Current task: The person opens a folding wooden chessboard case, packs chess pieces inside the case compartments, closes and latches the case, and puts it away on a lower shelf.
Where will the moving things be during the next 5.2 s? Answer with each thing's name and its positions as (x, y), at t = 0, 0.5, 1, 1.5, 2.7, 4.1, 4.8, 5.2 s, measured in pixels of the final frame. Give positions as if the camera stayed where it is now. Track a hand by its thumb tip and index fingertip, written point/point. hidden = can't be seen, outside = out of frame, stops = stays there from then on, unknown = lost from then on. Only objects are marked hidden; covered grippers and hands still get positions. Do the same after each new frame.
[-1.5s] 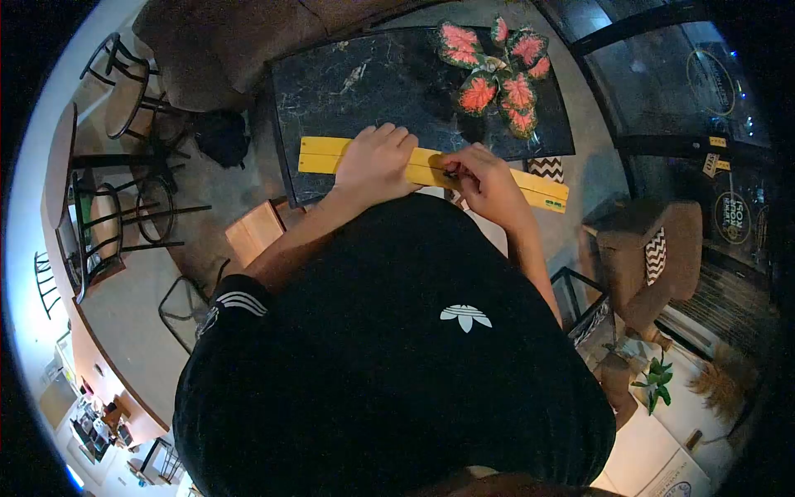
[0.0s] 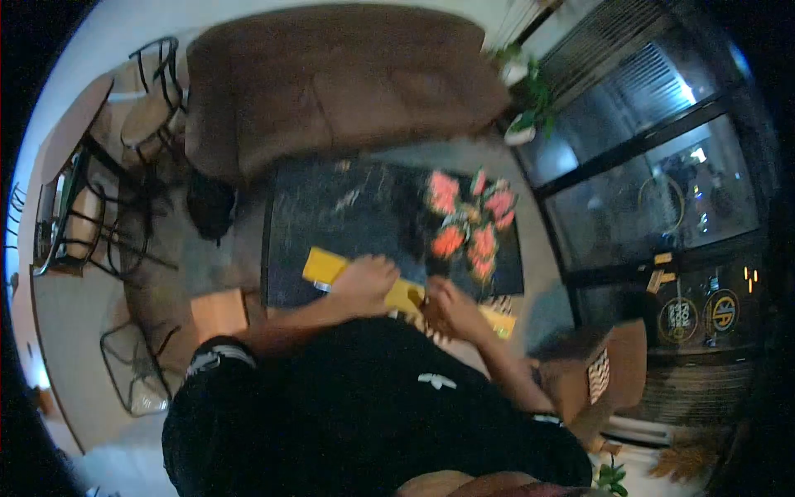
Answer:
folding wooden chessboard case: (407, 298) (418, 301) (412, 310) (420, 326) outside outside outside outside
left hand: (391, 307)/(388, 282) (393, 304)/(392, 279) (387, 307)/(393, 285) (403, 315)/(414, 296) outside outside outside outside
right hand: (431, 317)/(428, 288) (442, 327)/(449, 295) (436, 341)/(449, 312) (422, 357)/(440, 337) outside outside outside outside

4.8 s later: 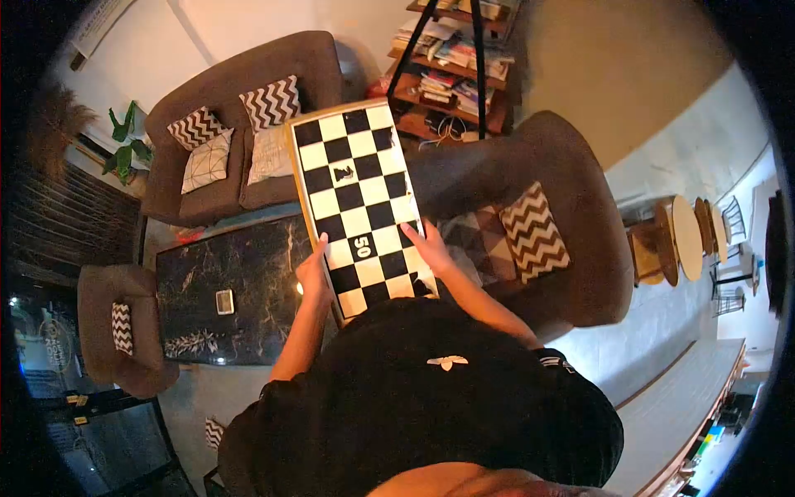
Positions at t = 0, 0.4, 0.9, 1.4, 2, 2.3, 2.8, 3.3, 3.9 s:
folding wooden chessboard case: (360, 209) (355, 180) (363, 162) (359, 166) (355, 158) (359, 164) (364, 166) (367, 168) (374, 188)
left hand: (325, 236)/(333, 245) (321, 189)/(326, 203) (336, 159)/(337, 172) (330, 163)/(325, 166) (320, 155)/(323, 148) (313, 167)/(315, 159) (299, 174)/(301, 167) stops
right hand: (404, 223)/(407, 217) (378, 191)/(383, 194) (385, 170)/(390, 177) (375, 176)/(382, 185) (366, 169)/(382, 191) (368, 167)/(377, 181) (374, 165)/(381, 176) (380, 165)/(383, 173) (377, 186)/(383, 194)

